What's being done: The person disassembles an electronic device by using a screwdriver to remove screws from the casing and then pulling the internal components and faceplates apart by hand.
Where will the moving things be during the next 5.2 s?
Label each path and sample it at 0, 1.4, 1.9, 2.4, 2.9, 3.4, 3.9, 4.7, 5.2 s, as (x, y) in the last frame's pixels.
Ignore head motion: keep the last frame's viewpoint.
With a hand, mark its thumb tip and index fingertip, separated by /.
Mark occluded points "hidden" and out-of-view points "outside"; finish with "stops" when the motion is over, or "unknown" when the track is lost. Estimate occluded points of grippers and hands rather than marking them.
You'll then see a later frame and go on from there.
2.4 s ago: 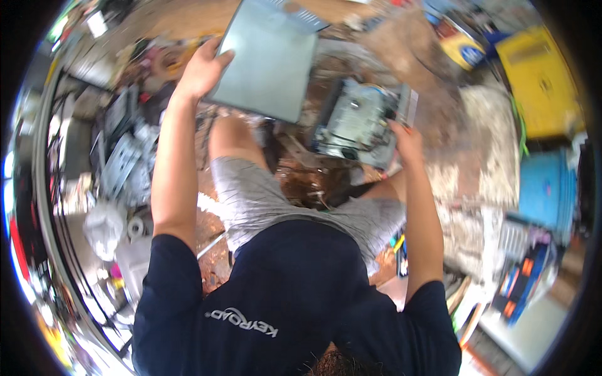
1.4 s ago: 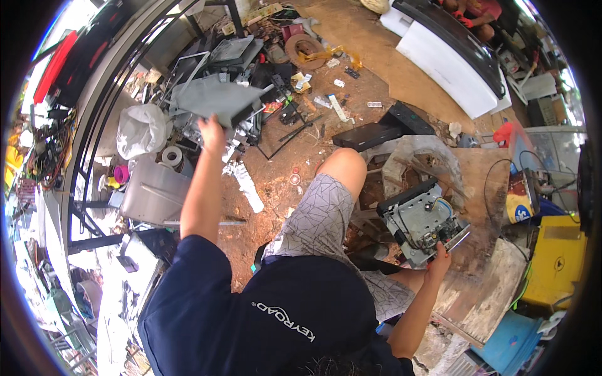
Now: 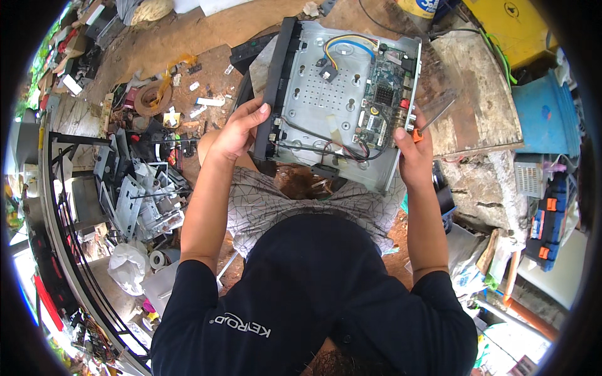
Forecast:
video recorder chassis with circuit board: (339, 102) (330, 100) (307, 94) (335, 86) (343, 86) (352, 81) (350, 89) (353, 88) (347, 92)
orange-handled screwdriver: (429, 123) (423, 115) (331, 115) (329, 105) (323, 109) (332, 106) (336, 109) (337, 111) (342, 134)
left hand: (269, 104)/(282, 99) (271, 108)/(274, 90) (289, 103)/(264, 86) (325, 83)/(310, 56) (323, 91)/(309, 63) (323, 90)/(317, 65) (328, 89)/(321, 62) (330, 91)/(324, 65) (329, 87)/(322, 60)
right hand: (395, 127)/(400, 100) (395, 121)/(394, 92) (330, 124)/(330, 117) (318, 113)/(318, 118) (316, 112)/(318, 117) (321, 111)/(323, 118) (324, 110)/(326, 118) (326, 112)/(326, 118) (331, 126)/(333, 127)

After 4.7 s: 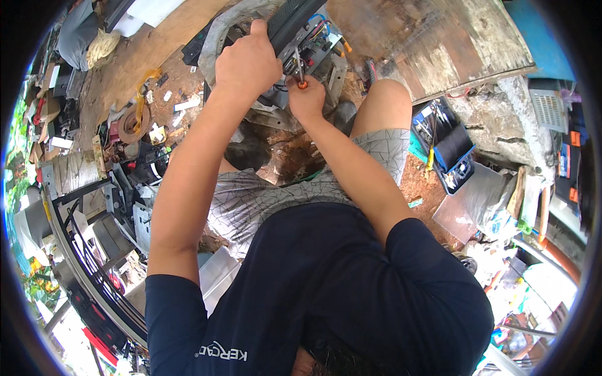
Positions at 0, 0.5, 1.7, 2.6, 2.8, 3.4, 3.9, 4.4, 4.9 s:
orange-handled screwdriver: (301, 73) (314, 97) (311, 90) (334, 62) (310, 75) (352, 37) (346, 28) (343, 34) (342, 22)
multicolored power cable: (224, 3) (224, 3) (224, 3) (224, 3) (224, 3) (224, 3) (332, 21) (333, 37) (331, 40)
left hand: (272, 59)/(254, 34) (268, 55)/(250, 29) (265, 52)/(248, 27) (271, 50)/(255, 25) (264, 50)/(249, 26) (261, 48)/(244, 22) (260, 51)/(243, 26) (265, 50)/(249, 24) (267, 47)/(251, 25)
right hand: (288, 80)/(291, 86) (298, 93)/(303, 93) (293, 87)/(300, 80) (318, 62)/(320, 67) (294, 80)/(300, 83) (336, 41)/(342, 39) (333, 21)/(329, 29) (319, 22)/(327, 32) (324, 21)/(337, 29)

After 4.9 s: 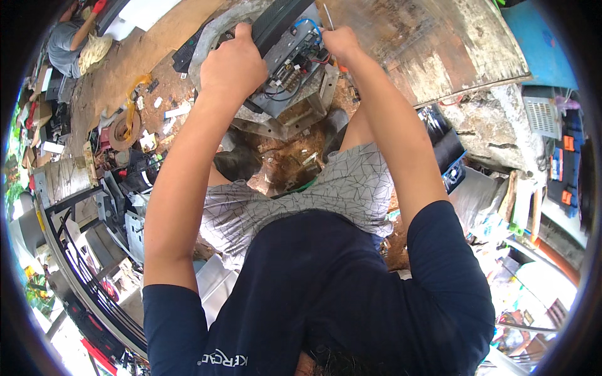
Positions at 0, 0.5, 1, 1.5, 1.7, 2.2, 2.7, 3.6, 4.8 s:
video recorder chassis with circuit board: (287, 56) (285, 54) (298, 21) (290, 23) (278, 33) (285, 54) (288, 36) (253, 53) (278, 61)
orange-handled screwdriver: (333, 30) (384, 40) (414, 43) hidden (77, 141) (348, 57) (334, 29) (350, 42) (343, 86)
multicolored power cable: (322, 53) (369, 32) (383, 103) hidden hidden hidden hidden hidden hidden
blue SATA cable: (307, 22) (307, 22) (307, 22) (307, 22) (307, 22) (307, 22) (307, 22) (307, 22) (287, 61)
left hand: (256, 60)/(240, 36) (255, 56)/(241, 37) (286, 36)/(276, 29) (281, 41)/(269, 30) (269, 48)/(260, 42) (256, 58)/(236, 39) (260, 53)/(251, 43) (218, 68)/(202, 46) (282, 69)/(271, 60)
right hand: (315, 30)/(328, 37) (365, 26)/(367, 33) (377, 52)/(372, 35) unknown

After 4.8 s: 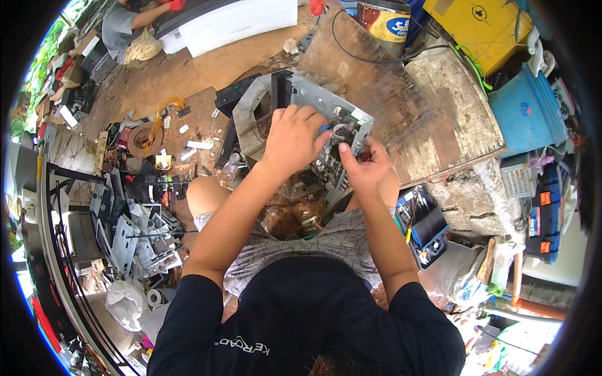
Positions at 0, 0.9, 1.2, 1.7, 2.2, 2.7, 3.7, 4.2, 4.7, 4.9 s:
video recorder chassis with circuit board: (325, 127) (319, 132) (338, 127) (322, 130) (336, 125) (324, 134) (279, 125) (312, 147) (326, 140) (323, 140)
orange-handled screwdriver: (363, 155) (361, 150) (387, 134) (382, 128) (386, 129) hidden hidden hidden hidden hidden
yellow and black pliers: (348, 130) (348, 130) (348, 130) (348, 130) (348, 130) (348, 130) (348, 130) (348, 130) (340, 113) (371, 120)
left hand: (327, 133)/(321, 124) (290, 124)/(282, 127) (193, 132)/(189, 130) (156, 239)/(153, 239) (167, 143)/(155, 123) (341, 171)/(333, 137) (268, 95)/(271, 95) (301, 134)/(296, 136) (329, 126)/(319, 129) (335, 129)/(325, 131)
right hand: (339, 146)/(357, 139) (344, 140)/(358, 136) (363, 128)/(371, 128) (357, 124)/(364, 125) (361, 120)/(374, 118) (332, 126)/(348, 138) (386, 231)/(393, 227) (412, 189)/(417, 190) (344, 137)/(342, 119) (374, 129)/(376, 113)

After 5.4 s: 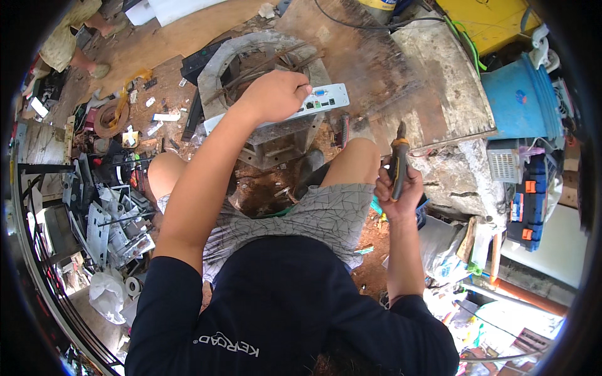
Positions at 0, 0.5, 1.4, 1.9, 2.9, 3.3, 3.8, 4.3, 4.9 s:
video recorder chassis with circuit board: (287, 108) (282, 112) (293, 110) (290, 109) (297, 109) (296, 109) (294, 106) (257, 135) (260, 98)
yellow and black pliers: (399, 160) (382, 150) (367, 99) (361, 96) (342, 63) (353, 65) (373, 156) (334, 135) (377, 214)
left hand: (309, 88)/(301, 90) (311, 85)/(304, 86) (307, 88)/(309, 82) (308, 88)/(307, 80) (307, 91)/(304, 85) (307, 89)/(305, 85) (308, 85)/(300, 77) (301, 184)/(294, 126) (277, 120)/(285, 83)
right hand: (411, 166)/(387, 160) (380, 160)/(374, 136) (377, 117)/(380, 84) (372, 117)/(374, 84) (362, 50)/(338, 40) (379, 52)/(357, 36) (367, 155)/(359, 143) (326, 135)/(337, 134) (382, 230)/(406, 212)

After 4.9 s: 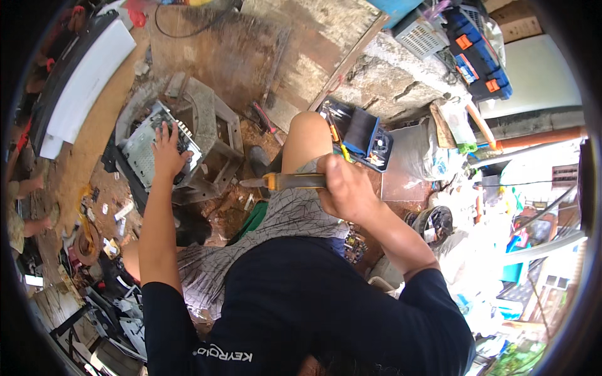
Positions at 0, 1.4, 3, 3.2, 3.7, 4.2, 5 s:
video recorder chassis with circuit board: (158, 150) (143, 165) (151, 147) (147, 148) (141, 183) (159, 180) (168, 170)
yellow and black pliers: (287, 181) (258, 175) (295, 138) (296, 130) (208, 138) (204, 145) (193, 131)
left hand: (191, 152)/(174, 120) (230, 179)/(242, 167) (180, 126)/(163, 122) (170, 136)/(155, 131) (133, 167)/(135, 172) (154, 153)/(162, 156) (160, 143)/(151, 130)
right hand: (322, 185)/(316, 159) (277, 181)/(233, 181) (290, 168)/(296, 141) (282, 168)/(287, 135) (226, 156)/(208, 119) (218, 155)/(216, 136) (212, 146)/(201, 133)

